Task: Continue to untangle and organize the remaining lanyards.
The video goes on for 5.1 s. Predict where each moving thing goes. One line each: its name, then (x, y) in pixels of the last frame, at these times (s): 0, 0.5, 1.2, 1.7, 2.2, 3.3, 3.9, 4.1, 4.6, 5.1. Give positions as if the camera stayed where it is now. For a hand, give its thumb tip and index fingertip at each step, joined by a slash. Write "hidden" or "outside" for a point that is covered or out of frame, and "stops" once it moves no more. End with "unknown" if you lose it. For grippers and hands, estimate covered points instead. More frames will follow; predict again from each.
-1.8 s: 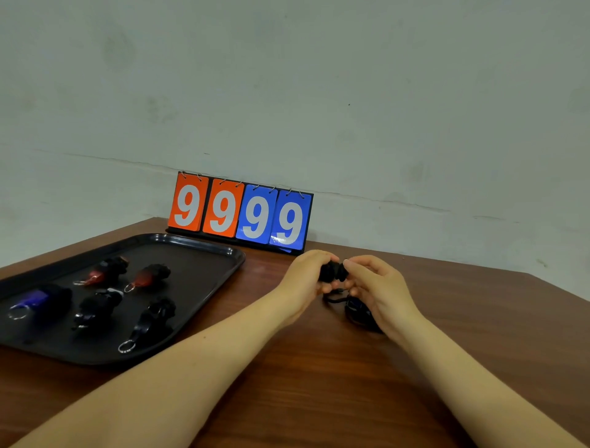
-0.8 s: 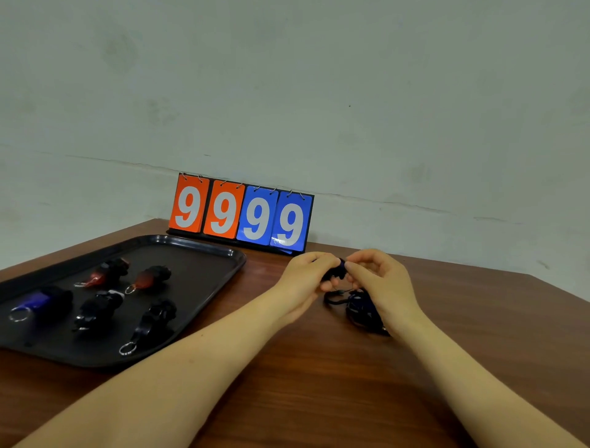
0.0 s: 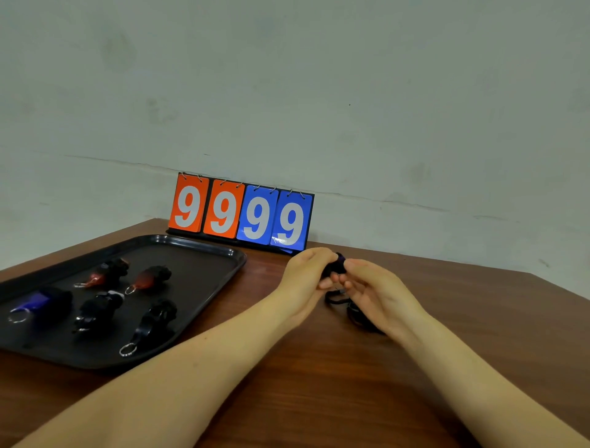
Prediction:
left hand: (335, 258)/(339, 264) (336, 254)/(337, 255) (340, 252)/(342, 258) (340, 255)/(351, 261) (346, 246)/(345, 273) (332, 249)/(335, 263) (336, 252)/(339, 259) (324, 252)/(328, 257) (335, 257)/(337, 263) (327, 247)/(338, 262)
right hand: (344, 263)/(333, 263) (346, 262)/(342, 263) (345, 261)/(337, 262) (350, 257)/(348, 258) (347, 259)/(339, 262) (341, 266)/(334, 275) (354, 259)/(354, 262) (341, 262)/(342, 270) (342, 271)/(340, 270) (343, 263)/(342, 265)

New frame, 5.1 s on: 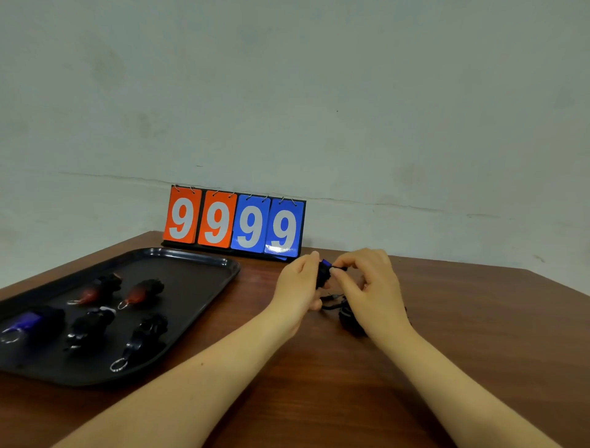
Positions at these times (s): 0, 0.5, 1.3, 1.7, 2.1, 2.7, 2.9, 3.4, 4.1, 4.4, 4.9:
blue whistle wrapped in black lanyard: (323, 273) (318, 273) (325, 274) (333, 278) (326, 275) (332, 271) (324, 266) (325, 272) (327, 271) (328, 275) (215, 261)
left hand: (316, 253)/(328, 268) (320, 262)/(319, 263) (318, 252)/(328, 267) (337, 253)/(343, 277) (326, 260)/(328, 276) (332, 252)/(336, 272) (326, 248)/(331, 260) (324, 258)/(336, 261) (313, 246)/(343, 264) (291, 231)/(295, 230) (177, 203)/(190, 210)
right hand: (332, 268)/(331, 271) (331, 272)/(331, 272) (337, 263)/(333, 261) (335, 263)/(329, 266) (337, 265)/(327, 271) (332, 273)/(322, 271) (340, 256)/(330, 249) (335, 264)/(325, 260) (330, 270)/(330, 263) (332, 270)/(328, 267) (215, 251)/(216, 247)

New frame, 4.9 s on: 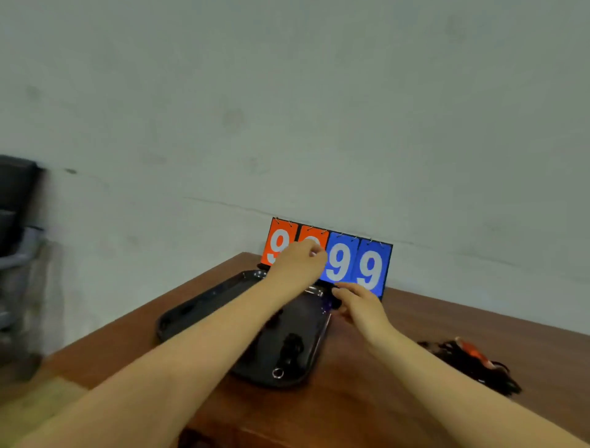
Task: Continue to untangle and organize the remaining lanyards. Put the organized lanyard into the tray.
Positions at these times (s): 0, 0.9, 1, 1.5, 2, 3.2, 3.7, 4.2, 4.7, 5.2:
blue whistle wrapped in black lanyard: (333, 297) (298, 323) stops
tangled black lanyards with whistles: (472, 368) (472, 368) (472, 368) (472, 368) (452, 370) (476, 371) (512, 377) (488, 382) (467, 352) (478, 348)
red whistle with black lanyard: (472, 350) (472, 350) (472, 350) (472, 350) (472, 350) (451, 299) (422, 312) (451, 348) stops
left hand: (318, 249)/(322, 254) (188, 293)/(198, 291) (228, 301)/(236, 298) (439, 346)/(443, 340) (421, 322)/(416, 314) (410, 281)/(411, 289) (387, 295)/(378, 311) (446, 346)/(440, 366) (395, 307)/(402, 311) (377, 291)/(386, 296)
right hand: (334, 289)/(333, 285) (318, 309)/(322, 303) (334, 322)/(334, 309) (492, 355)/(492, 342) (446, 351)/(431, 335) (463, 311)/(470, 335) (495, 312)/(487, 329) (464, 323)/(450, 334) (472, 329)/(465, 337) (522, 331)/(527, 340)

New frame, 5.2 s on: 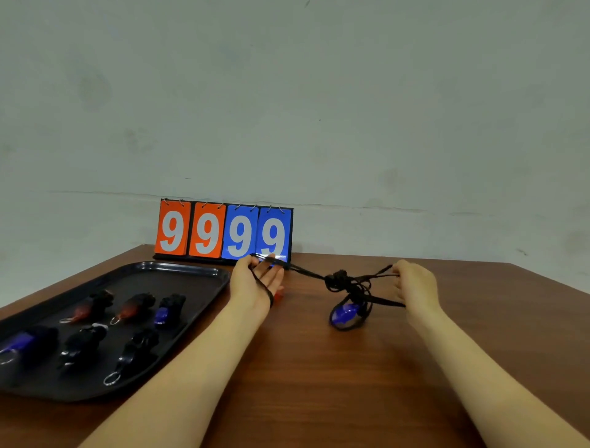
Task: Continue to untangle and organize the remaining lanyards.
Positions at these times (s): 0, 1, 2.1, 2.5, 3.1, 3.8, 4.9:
tangled black lanyards with whistles: (348, 294) (349, 316) (317, 292) (316, 306) (332, 287) (327, 296) (309, 307)
left hand: (258, 257)/(263, 261) (297, 262)/(300, 250) (288, 254)/(295, 248) (325, 261)/(335, 256) (300, 257)/(309, 245) (306, 263)/(322, 258) (278, 257)/(290, 240)
right hand: (398, 269)/(399, 276) (332, 295)/(332, 306) (377, 281)/(391, 298) (319, 293)/(309, 292) (349, 265)/(349, 289) (359, 271)/(347, 268) (371, 250)/(372, 265)

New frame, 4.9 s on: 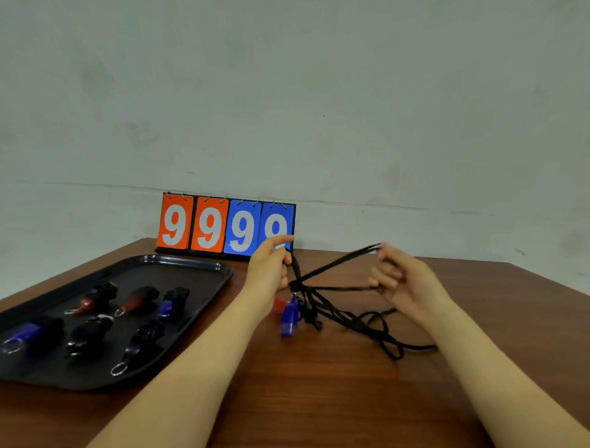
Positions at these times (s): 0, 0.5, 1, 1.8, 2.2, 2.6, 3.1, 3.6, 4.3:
tangled black lanyards with whistles: (313, 302) (322, 311) (329, 319) (324, 327) (338, 326) (326, 322) (295, 308) (304, 310) (334, 315)
red whistle with black lanyard: (279, 305) (303, 310) (315, 311) (318, 300) (320, 293) (361, 284) (436, 314) hidden hidden
left hand: (282, 253)/(294, 235) (294, 263)/(305, 249) (292, 269)/(309, 265) (305, 271)/(320, 270) (323, 268)/(332, 268) (294, 259)/(306, 259) (239, 241)/(248, 234) (279, 238)/(289, 242) (313, 262)/(312, 262)
right hand: (376, 246)/(377, 261) (363, 266)/(358, 277) (391, 262)/(388, 286) (317, 302)/(324, 315) (345, 256)/(329, 270) (393, 240)/(381, 251) (469, 260)/(446, 275) (361, 281)/(385, 267) (340, 272)/(337, 287)

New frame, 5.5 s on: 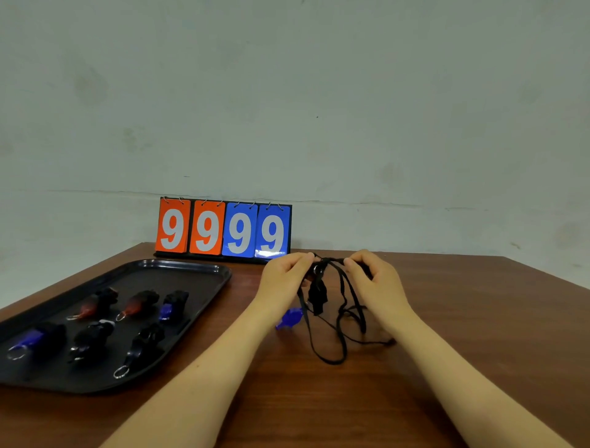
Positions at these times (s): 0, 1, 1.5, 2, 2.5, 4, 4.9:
left hand: (310, 252)/(322, 256) (310, 253)/(311, 274) (304, 247)/(310, 266) (313, 250)/(323, 260) (312, 265)/(315, 273) (319, 263)/(325, 267) (323, 269)/(328, 259)
right hand: (346, 258)/(343, 270) (342, 263)/(334, 276) (336, 266)/(329, 264) (324, 270)/(320, 272) (341, 261)/(338, 263) (332, 273)/(333, 280) (336, 274)/(326, 277)

